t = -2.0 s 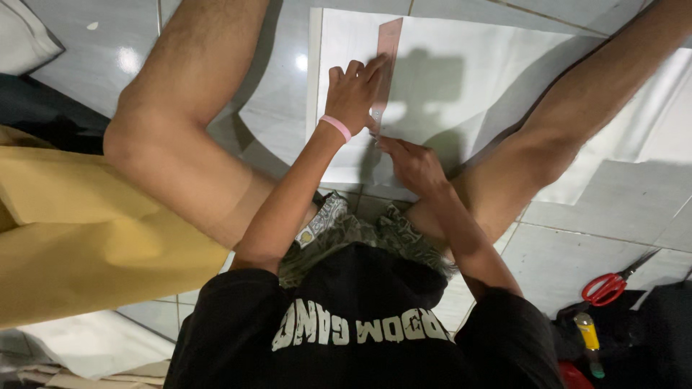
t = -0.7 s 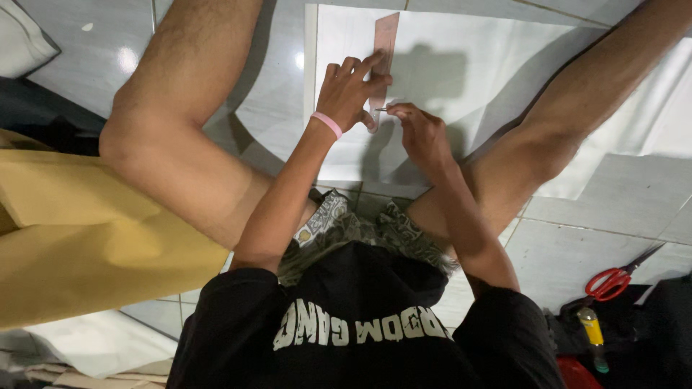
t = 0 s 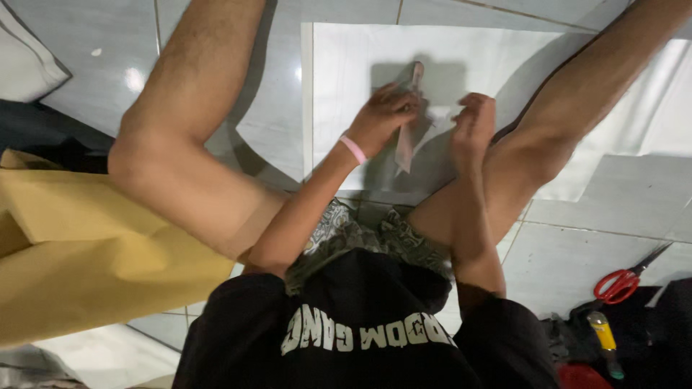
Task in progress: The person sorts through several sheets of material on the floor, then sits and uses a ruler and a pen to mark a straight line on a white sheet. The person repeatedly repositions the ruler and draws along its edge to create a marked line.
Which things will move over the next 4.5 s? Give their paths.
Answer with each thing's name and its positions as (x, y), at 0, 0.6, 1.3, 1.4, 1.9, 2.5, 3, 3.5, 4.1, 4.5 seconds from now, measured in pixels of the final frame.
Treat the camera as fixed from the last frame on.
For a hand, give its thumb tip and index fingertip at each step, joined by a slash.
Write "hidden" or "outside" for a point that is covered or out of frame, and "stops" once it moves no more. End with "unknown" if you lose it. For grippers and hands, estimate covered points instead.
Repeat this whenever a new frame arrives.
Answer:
pink strap-shaped ruler template: (410, 117) (392, 118) (375, 84) stops
thin silver marking pen: (456, 105) hidden hidden hidden hidden hidden hidden hidden (432, 135) (432, 136)
left hand: (401, 120)/(415, 118) (355, 145)/(355, 81) (364, 134)/(367, 86) stops
right hand: (472, 104)/(460, 103) (381, 174)/(402, 127) (373, 143)/(385, 109) stops

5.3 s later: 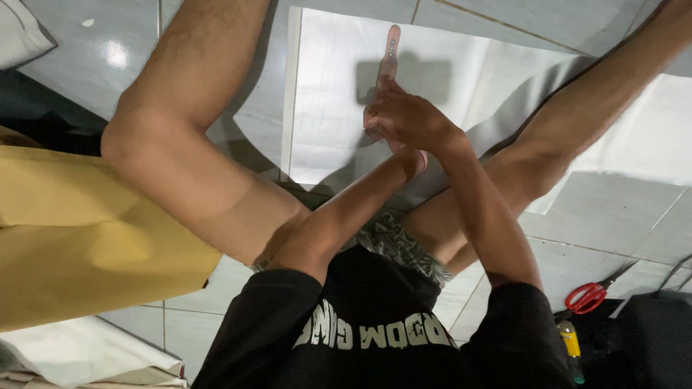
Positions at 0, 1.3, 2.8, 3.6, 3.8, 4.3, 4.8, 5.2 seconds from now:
thin silver marking pen: hidden (405, 24) (393, 119) (362, 152) (346, 157) (344, 156) (374, 142) (418, 92)
left hand: (393, 135)/(411, 112) (378, 84)/(389, 56) (372, 127)/(382, 78) (497, 137)/(512, 129) (437, 99)/(479, 96) (445, 96)/(493, 95) (371, 124)/(373, 106) (372, 110)/(388, 73)
right hand: (374, 125)/(371, 124) (417, 24)/(411, 25) (407, 133)/(401, 124) (382, 162)/(372, 157) (370, 160)/(359, 154) (370, 156)/(361, 150) (391, 151)/(385, 150) (444, 103)/(434, 96)

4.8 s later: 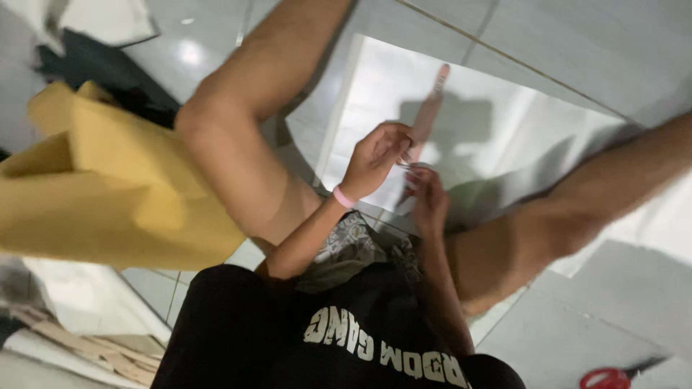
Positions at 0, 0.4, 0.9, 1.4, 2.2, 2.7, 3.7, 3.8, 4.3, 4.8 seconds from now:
pink strap-shaped ruler template: (428, 112) (427, 112) (426, 112) (426, 115) (426, 115) (426, 115) (454, 136) (454, 138) (432, 128) (426, 110)
thin silver marking pen: (407, 166) (457, 127) (418, 160) (450, 93) (448, 87) (452, 76) hidden hidden hidden hidden
left hand: (407, 146)/(413, 130) (411, 136)/(432, 104) (411, 146)/(431, 108) (408, 142)/(427, 107) (408, 145)/(432, 105) (409, 144)/(435, 106) (443, 152)/(453, 159) (428, 152)/(455, 153) (399, 146)/(414, 101) (405, 155)/(419, 100)
right hand: (421, 178)/(415, 176) (481, 141)/(472, 133) (433, 168)/(428, 162) (466, 101)/(462, 92) (466, 80)/(457, 85) (471, 76)/(461, 76) (517, 159)/(514, 151) (487, 162)/(494, 148) (419, 185)/(440, 147) (408, 169)/(423, 137)

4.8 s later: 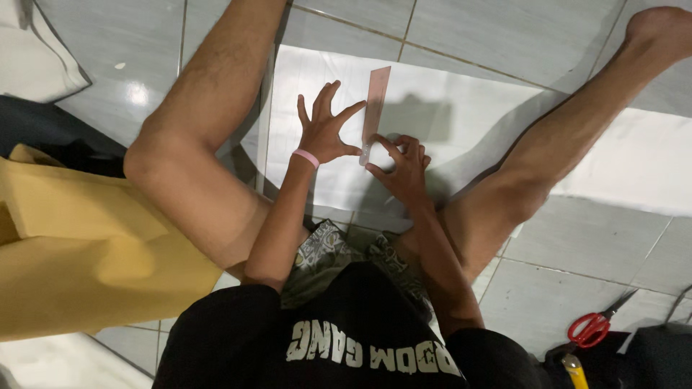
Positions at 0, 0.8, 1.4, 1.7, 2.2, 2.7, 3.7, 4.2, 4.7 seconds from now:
thin silver marking pen: hidden hidden hidden hidden hidden (400, 61) (369, 166) (382, 136) (373, 149)
left hand: (362, 159)/(364, 106) (365, 160)/(367, 106) (377, 154)/(393, 133) (387, 142)/(401, 131) (364, 150)/(380, 136) (390, 125)/(383, 104) (360, 150)/(366, 107) stops
right hand: (368, 172)/(375, 139) (369, 167)/(376, 136) (383, 135)/(378, 121) (364, 152)/(360, 152) (382, 103)/(376, 98) (413, 56)/(403, 59) (380, 176)/(375, 170) (396, 144)/(389, 137) (392, 155)/(380, 150)

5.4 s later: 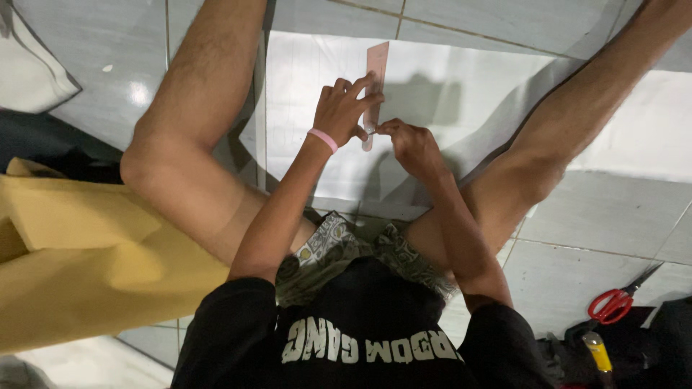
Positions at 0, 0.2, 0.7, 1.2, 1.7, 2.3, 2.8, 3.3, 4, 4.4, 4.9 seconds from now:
pink strap-shaped ruler template: (373, 94) (371, 94) (352, 89) (414, 122) (401, 117) (394, 103) (394, 100) (393, 99) (393, 97) (397, 89) (395, 97)
thin silver marking pen: (376, 132) (375, 126) (432, 110) hidden hidden hidden hidden hidden hidden hidden hidden
left hand: (361, 139)/(379, 99) (362, 138)/(380, 101) (346, 103)/(342, 84) (385, 130)/(392, 110) (381, 141)/(389, 90) (383, 144)/(391, 86) (382, 143)/(388, 90) (381, 143)/(387, 94) (397, 113)/(402, 89) (401, 142)/(412, 120) (389, 141)/(407, 114)
right hand: (397, 134)/(384, 130) (395, 130)/(384, 127) (463, 113)/(449, 112) (417, 154)/(432, 127) (394, 173)/(412, 131) (392, 161)/(402, 125) (391, 158)/(401, 122) (391, 157)/(401, 121) (410, 136)/(424, 107) (398, 136)/(391, 131) (407, 95)/(398, 89)

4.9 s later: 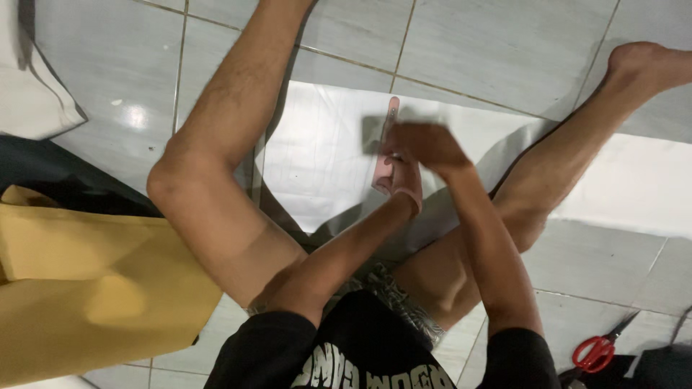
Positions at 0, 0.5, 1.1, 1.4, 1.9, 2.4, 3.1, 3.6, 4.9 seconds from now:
pink strap-shaped ruler template: (387, 144) (390, 134) (389, 143) (390, 144) (390, 144) (389, 146) (426, 153) (390, 146) (382, 136)
thin silver marking pen: hidden (405, 96) (379, 193) (399, 199) (405, 122) (402, 110) (472, 167) hidden hidden
left hand: (380, 184)/(397, 159) (387, 154)/(388, 141) (375, 178)/(378, 140) (375, 177)/(385, 131) (376, 177)/(385, 151) (376, 177)/(397, 145) (418, 169)/(428, 179) (365, 165)/(371, 126) (373, 185)/(376, 127)
right hand: (398, 145)/(391, 138) (420, 106)/(413, 102) (393, 206)/(385, 197) (416, 206)/(408, 194) (420, 129)/(412, 122) (420, 112)/(411, 109) (505, 162)/(490, 162) (385, 196)/(398, 153) (374, 190)/(387, 152)

